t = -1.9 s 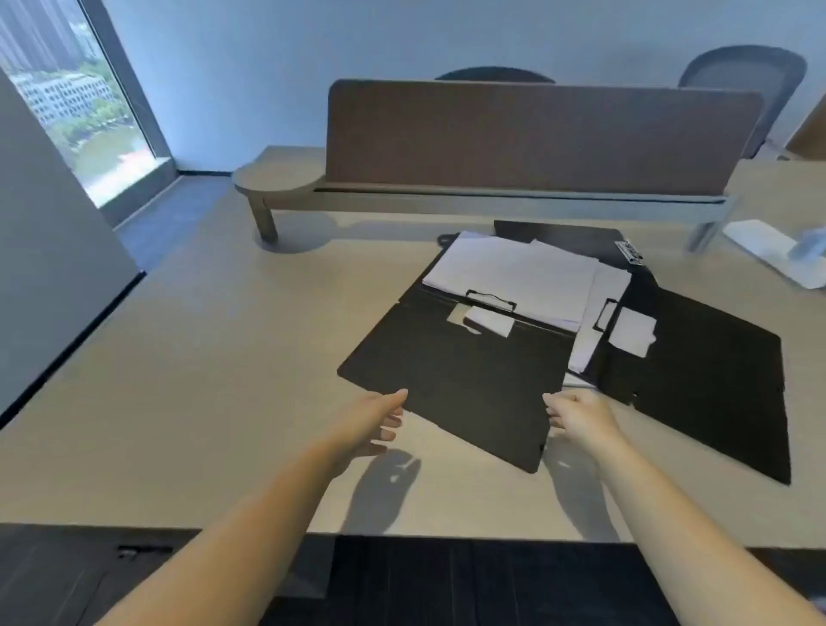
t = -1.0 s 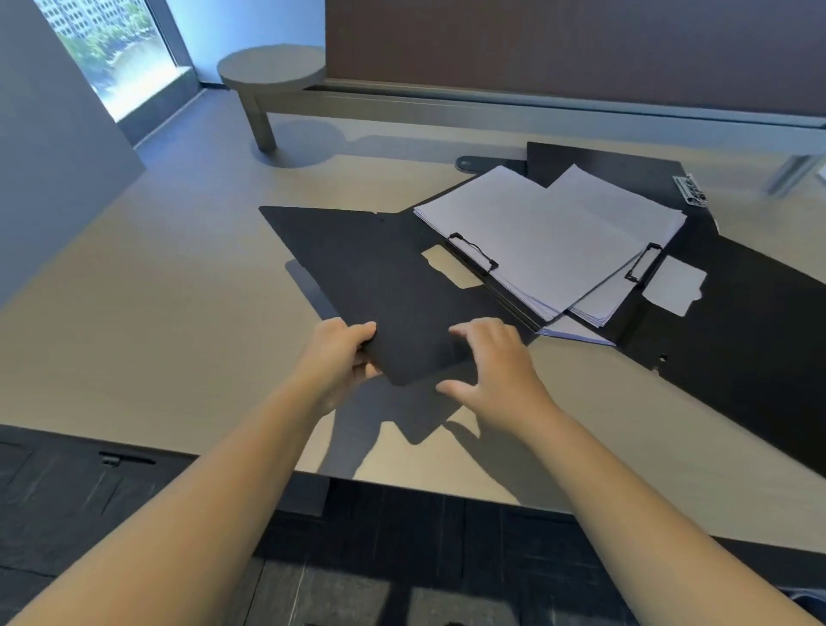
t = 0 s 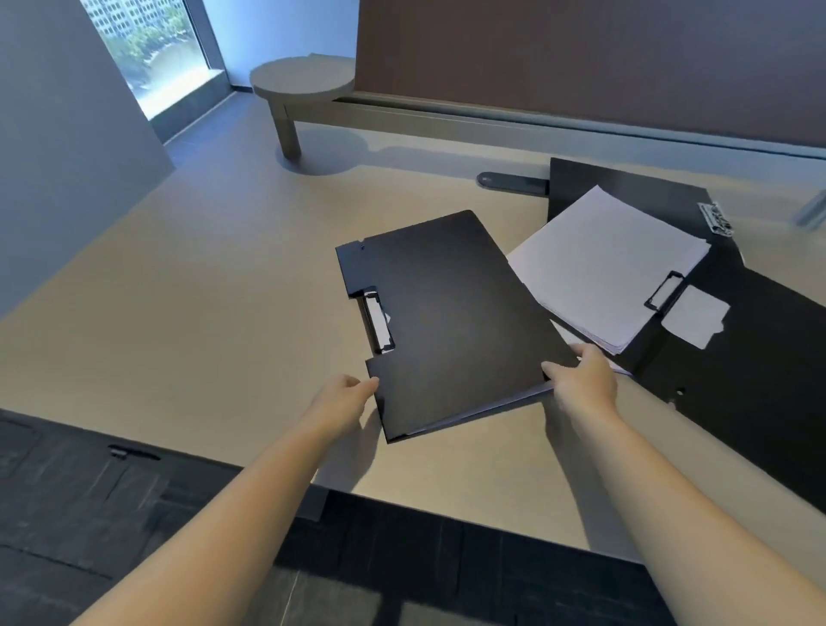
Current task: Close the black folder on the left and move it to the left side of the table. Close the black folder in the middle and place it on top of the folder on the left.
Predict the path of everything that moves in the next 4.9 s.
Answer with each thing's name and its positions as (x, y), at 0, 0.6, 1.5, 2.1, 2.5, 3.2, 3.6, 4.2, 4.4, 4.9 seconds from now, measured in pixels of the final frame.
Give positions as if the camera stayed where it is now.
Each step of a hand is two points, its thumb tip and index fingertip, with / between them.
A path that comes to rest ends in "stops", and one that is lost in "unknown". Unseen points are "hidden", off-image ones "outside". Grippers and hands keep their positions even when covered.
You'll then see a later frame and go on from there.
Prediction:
black clipboard folder: (454, 323) (396, 331) (258, 297) (196, 283) stops
black clipboard folder: (678, 314) (678, 314) (678, 314) (678, 314) (678, 314) (692, 264) (634, 269) (587, 274) (556, 272) (521, 299)
left hand: (375, 377)/(372, 396) (306, 374)/(294, 369) (97, 312)/(90, 294) (358, 302)/(353, 291) (515, 330)/(500, 319) (526, 280)/(528, 303) (510, 269)/(514, 293) (492, 290)/(487, 301) (518, 320)/(523, 313) (428, 310)/(438, 319)
right hand: (551, 361)/(564, 346) (460, 366)/(484, 379) (246, 326)/(238, 326) (471, 342)/(470, 341) (684, 406)/(668, 402) (745, 351)/(714, 325) (626, 358)/(675, 346) (624, 354)/(624, 361) (552, 345)/(551, 348) (642, 354)/(632, 353)

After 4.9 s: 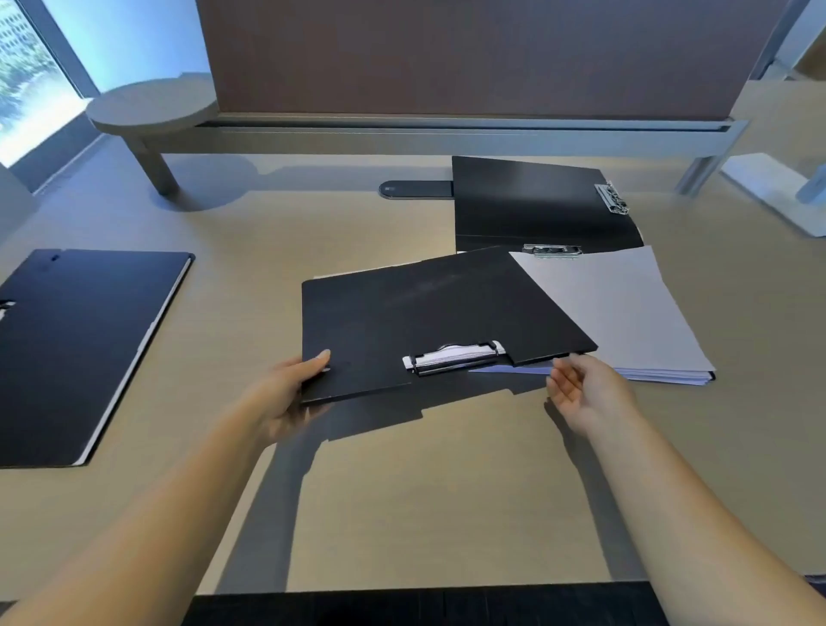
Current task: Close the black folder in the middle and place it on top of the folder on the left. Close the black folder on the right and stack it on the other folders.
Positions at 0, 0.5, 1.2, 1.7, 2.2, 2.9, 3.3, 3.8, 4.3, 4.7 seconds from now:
black clipboard folder: (432, 320) (375, 321) (253, 339) (52, 357) (44, 344) (119, 324) stops
black folder with gray spine: (561, 258) (561, 258) (561, 258) (561, 258) (561, 258) (561, 258) (561, 258) (545, 272) (540, 284) (537, 289)
left hand: (333, 353)/(345, 361) (220, 344)/(253, 354) (191, 413)/(181, 386) outside outside (339, 353)/(330, 343) (470, 330)/(442, 329) (496, 335)/(489, 337) (499, 355)/(492, 360) (480, 370)/(475, 375)
right hand: (561, 354)/(552, 355) (498, 363)/(495, 357) (359, 358)/(356, 351) (198, 398)/(184, 383) (165, 393)/(180, 397) (490, 390)/(504, 384) (610, 372)/(614, 372) (574, 368)/(573, 373) (583, 370)/(574, 364) (582, 372)/(581, 378)

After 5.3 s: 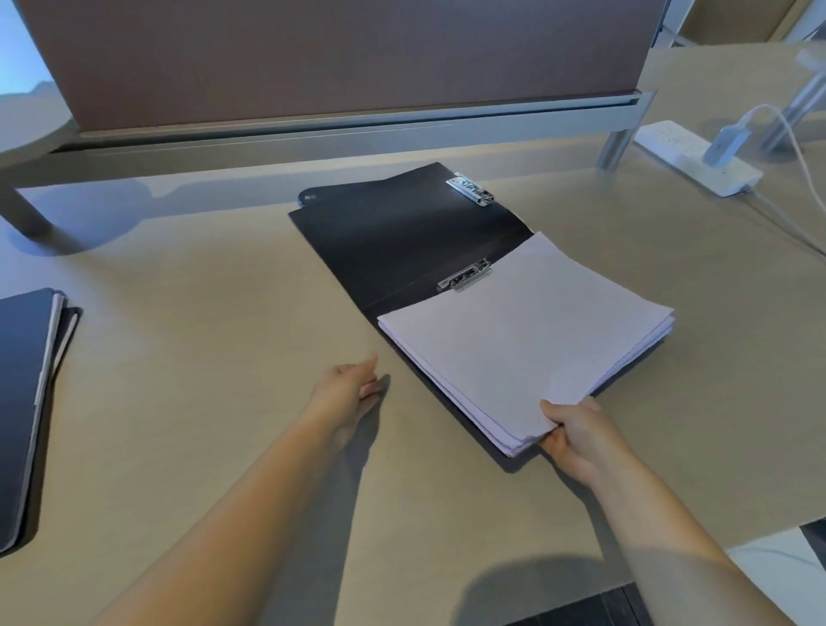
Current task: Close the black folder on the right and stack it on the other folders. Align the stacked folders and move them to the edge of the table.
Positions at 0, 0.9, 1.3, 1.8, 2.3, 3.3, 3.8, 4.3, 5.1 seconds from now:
black clipboard folder: (62, 336) (62, 336) (62, 336) (62, 336) (62, 336) (62, 336) outside outside outside
black clipboard folder: (21, 394) (21, 394) (21, 394) (21, 394) (21, 394) (21, 394) outside outside outside
black folder with gray spine: (475, 297) (363, 321) (416, 352) (423, 356) (301, 379) (56, 427) (70, 426) (51, 264) (68, 295)
left hand: (375, 350)/(372, 371) (230, 384)/(241, 400) (285, 432)/(295, 409) (313, 428)/(314, 404) (157, 452)/(168, 435) outside outside outside outside
right hand: (532, 406)/(529, 384) (509, 406)/(499, 381) (509, 390)/(487, 381) (489, 415)/(486, 391) (377, 421)/(370, 411) (0, 427)/(8, 431) outside outside outside

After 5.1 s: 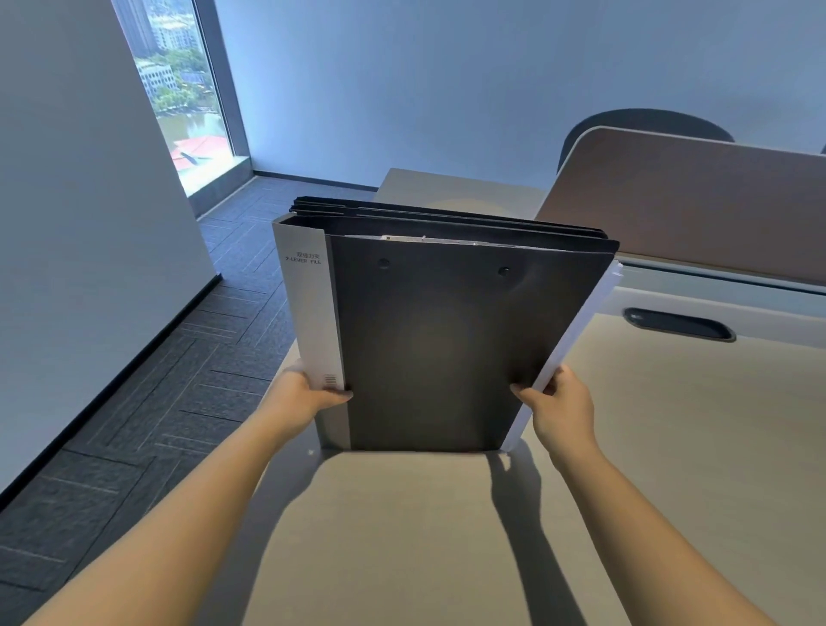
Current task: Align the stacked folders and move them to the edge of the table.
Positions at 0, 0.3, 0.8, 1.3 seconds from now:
black clipboard folder: (432, 316) (442, 345) (455, 442) (484, 389)
black clipboard folder: (435, 323) (443, 347) (464, 430) (498, 370)
black folder with gray spine: (436, 338) (442, 351) (459, 432) (490, 378)
left hand: (350, 395)/(337, 367) (355, 381)/(345, 366) (408, 411)/(397, 419) (441, 362)/(429, 373)
right hand: (518, 379)/(524, 374) (527, 374)/(529, 373) (533, 436)/(535, 444) (556, 379)/(556, 378)

